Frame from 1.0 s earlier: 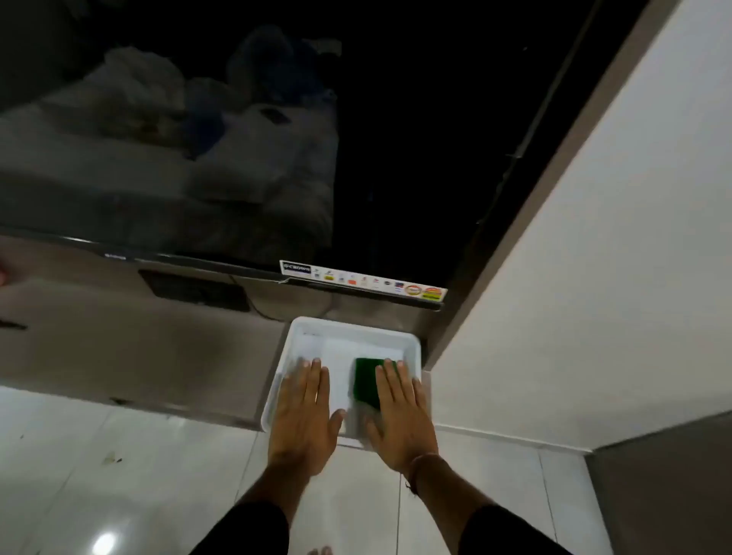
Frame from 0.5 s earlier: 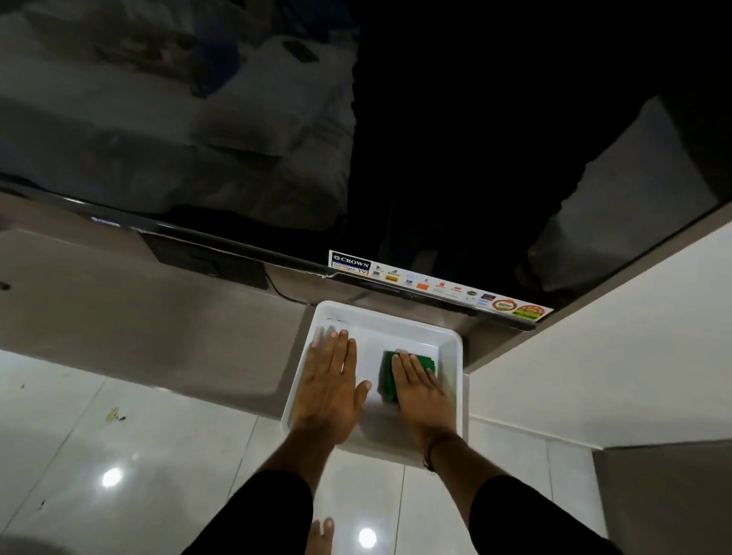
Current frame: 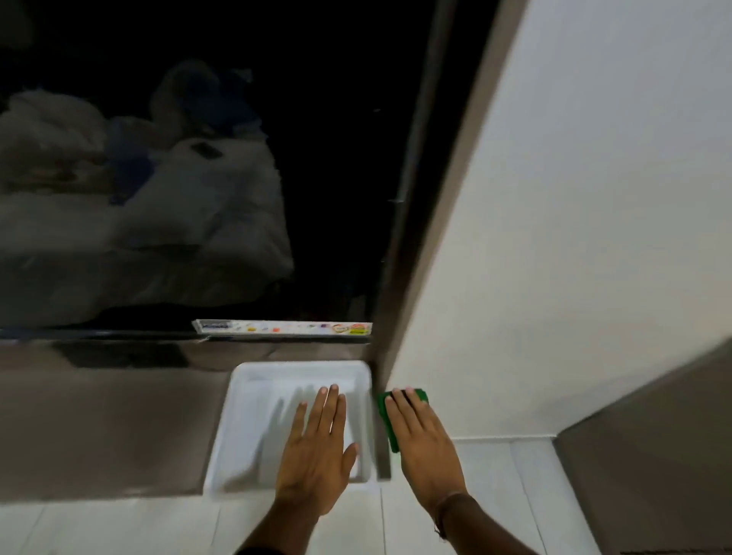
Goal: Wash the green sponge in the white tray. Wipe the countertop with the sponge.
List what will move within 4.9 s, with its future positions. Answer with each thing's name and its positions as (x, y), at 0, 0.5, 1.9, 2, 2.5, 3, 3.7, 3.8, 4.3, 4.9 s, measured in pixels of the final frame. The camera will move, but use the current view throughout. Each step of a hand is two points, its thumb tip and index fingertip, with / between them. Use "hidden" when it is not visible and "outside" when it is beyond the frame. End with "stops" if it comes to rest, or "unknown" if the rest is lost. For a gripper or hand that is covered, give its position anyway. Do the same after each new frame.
green sponge: (404, 418) outside outside outside outside outside outside outside outside outside
left hand: (360, 436)/(339, 390) outside/(673, 505) outside outside outside outside outside outside outside outside
right hand: (410, 459)/(392, 403) outside outside outside outside outside outside outside outside outside

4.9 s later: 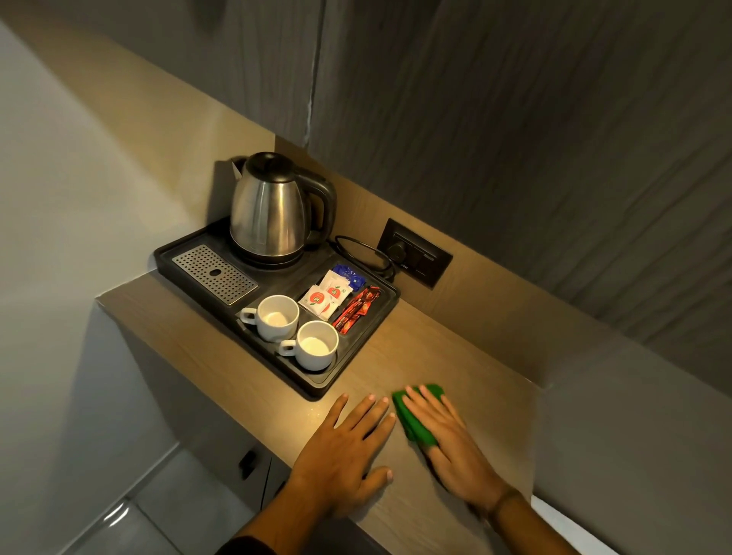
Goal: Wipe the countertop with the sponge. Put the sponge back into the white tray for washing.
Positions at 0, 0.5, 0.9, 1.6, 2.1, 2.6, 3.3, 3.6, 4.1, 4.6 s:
green sponge: (421, 412) (407, 362) (460, 381) (490, 431) (491, 495) (474, 536) outside outside hidden hidden
left hand: (394, 466)/(393, 410) (394, 467)/(394, 411) (395, 466)/(395, 412) (393, 468)/(393, 412) (391, 468)/(391, 412) (391, 474)/(389, 414) outside unknown
right hand: (432, 434)/(413, 397) (410, 384)/(394, 345) (459, 399)/(448, 361) (473, 458)/(474, 409) (480, 519)/(490, 465) outside/(477, 500) outside unknown

